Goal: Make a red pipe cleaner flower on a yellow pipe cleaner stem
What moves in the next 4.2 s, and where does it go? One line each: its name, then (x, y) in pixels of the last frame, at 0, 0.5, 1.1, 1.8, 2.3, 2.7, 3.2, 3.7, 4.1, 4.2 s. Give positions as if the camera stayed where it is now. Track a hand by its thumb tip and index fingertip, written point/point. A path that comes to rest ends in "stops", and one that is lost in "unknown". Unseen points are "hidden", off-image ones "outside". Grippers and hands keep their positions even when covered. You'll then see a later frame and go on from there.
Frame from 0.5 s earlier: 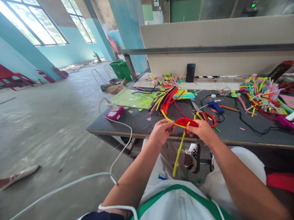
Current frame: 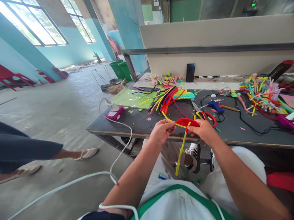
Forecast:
left hand: (176, 123)/(171, 124) (175, 120)/(174, 122) (178, 123)/(180, 120) (179, 121)/(179, 123) (180, 124)/(178, 118) (178, 122)/(178, 121) (181, 122)/(177, 127) (179, 120)/(179, 125) (182, 125)/(179, 129) (183, 125)/(181, 128)

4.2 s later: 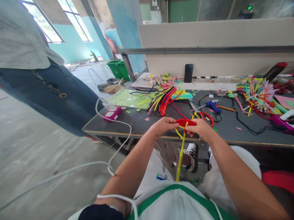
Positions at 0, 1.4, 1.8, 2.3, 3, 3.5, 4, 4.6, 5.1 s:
red pipe cleaner flower with yellow stem: (186, 125) (187, 123) (186, 124) (187, 120) (189, 101) (189, 101) (191, 101) (194, 99) (197, 100)
left hand: (181, 125)/(179, 128) (181, 127)/(184, 125) (177, 120)/(175, 127) (182, 118)/(178, 125) (190, 101)/(188, 104) (189, 99)/(188, 102) (186, 98)/(188, 103) (190, 99)/(189, 106) (191, 102)/(190, 108)
right hand: (184, 128)/(184, 128) (185, 127)/(184, 124) (185, 127)/(185, 126) (185, 123)/(185, 123) (200, 96)/(192, 102) (190, 105)/(189, 102) (193, 105)/(192, 107) (196, 103)/(196, 104) (199, 102)/(200, 105)

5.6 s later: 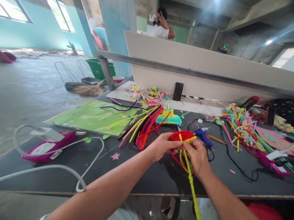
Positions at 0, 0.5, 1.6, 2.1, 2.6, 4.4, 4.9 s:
left hand: (183, 143)/(183, 141) (181, 142)/(178, 144) (181, 144)/(181, 142) (180, 144)/(179, 144) (176, 134)/(178, 141) (180, 144)/(178, 140) (180, 143)/(177, 144)
right hand: (183, 143)/(183, 143) (197, 136)/(193, 137) (190, 137)/(184, 139) (188, 140)/(182, 142) (182, 146)/(181, 141) (183, 146)/(181, 142) (183, 144)/(180, 143)

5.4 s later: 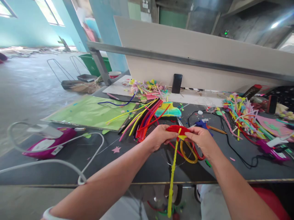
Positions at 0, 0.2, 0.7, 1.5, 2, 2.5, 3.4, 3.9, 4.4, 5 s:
red pipe cleaner flower with yellow stem: (179, 131) (179, 132) (178, 131) (181, 134) (185, 133) stops
left hand: (180, 134)/(177, 135) (180, 134)/(179, 134) (179, 133)/(176, 135) (183, 136)/(181, 136) (171, 121)/(174, 131) (178, 132)/(173, 136) (181, 137)/(183, 136) stops
right hand: (184, 133)/(184, 132) (184, 134)/(184, 134) (192, 135)/(192, 140) (181, 138)/(180, 135) (185, 136)/(185, 136) (184, 137)/(184, 136) (183, 138)/(183, 137) (184, 137)/(183, 136) (188, 138)/(184, 135) (184, 138)/(183, 133)

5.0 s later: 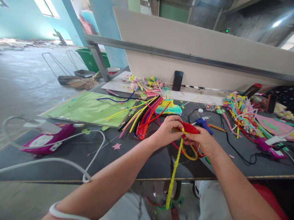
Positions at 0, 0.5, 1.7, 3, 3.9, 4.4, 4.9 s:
right hand: (185, 135)/(184, 131) (187, 132)/(186, 130) (184, 138)/(183, 131) (188, 132)/(187, 130) (186, 136)/(185, 130) (186, 134)/(185, 131) (191, 131)/(191, 128)

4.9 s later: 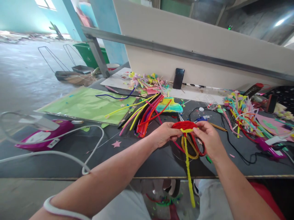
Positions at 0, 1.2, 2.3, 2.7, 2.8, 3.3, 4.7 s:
red pipe cleaner flower with yellow stem: (184, 127) (183, 127) (186, 130) (185, 129) (186, 129) (189, 128) (190, 128)
left hand: (186, 132)/(185, 131) (184, 132)/(186, 130) (187, 134)/(189, 133) (186, 133)/(184, 127) (185, 133)/(184, 123) (185, 132)/(185, 131) (188, 133)/(186, 127)
right hand: (193, 129)/(192, 127) (190, 130)/(190, 130) (187, 134)/(185, 129) (186, 132)/(186, 130) (187, 131)/(186, 129) (187, 131)/(187, 127) (192, 131)/(190, 126)

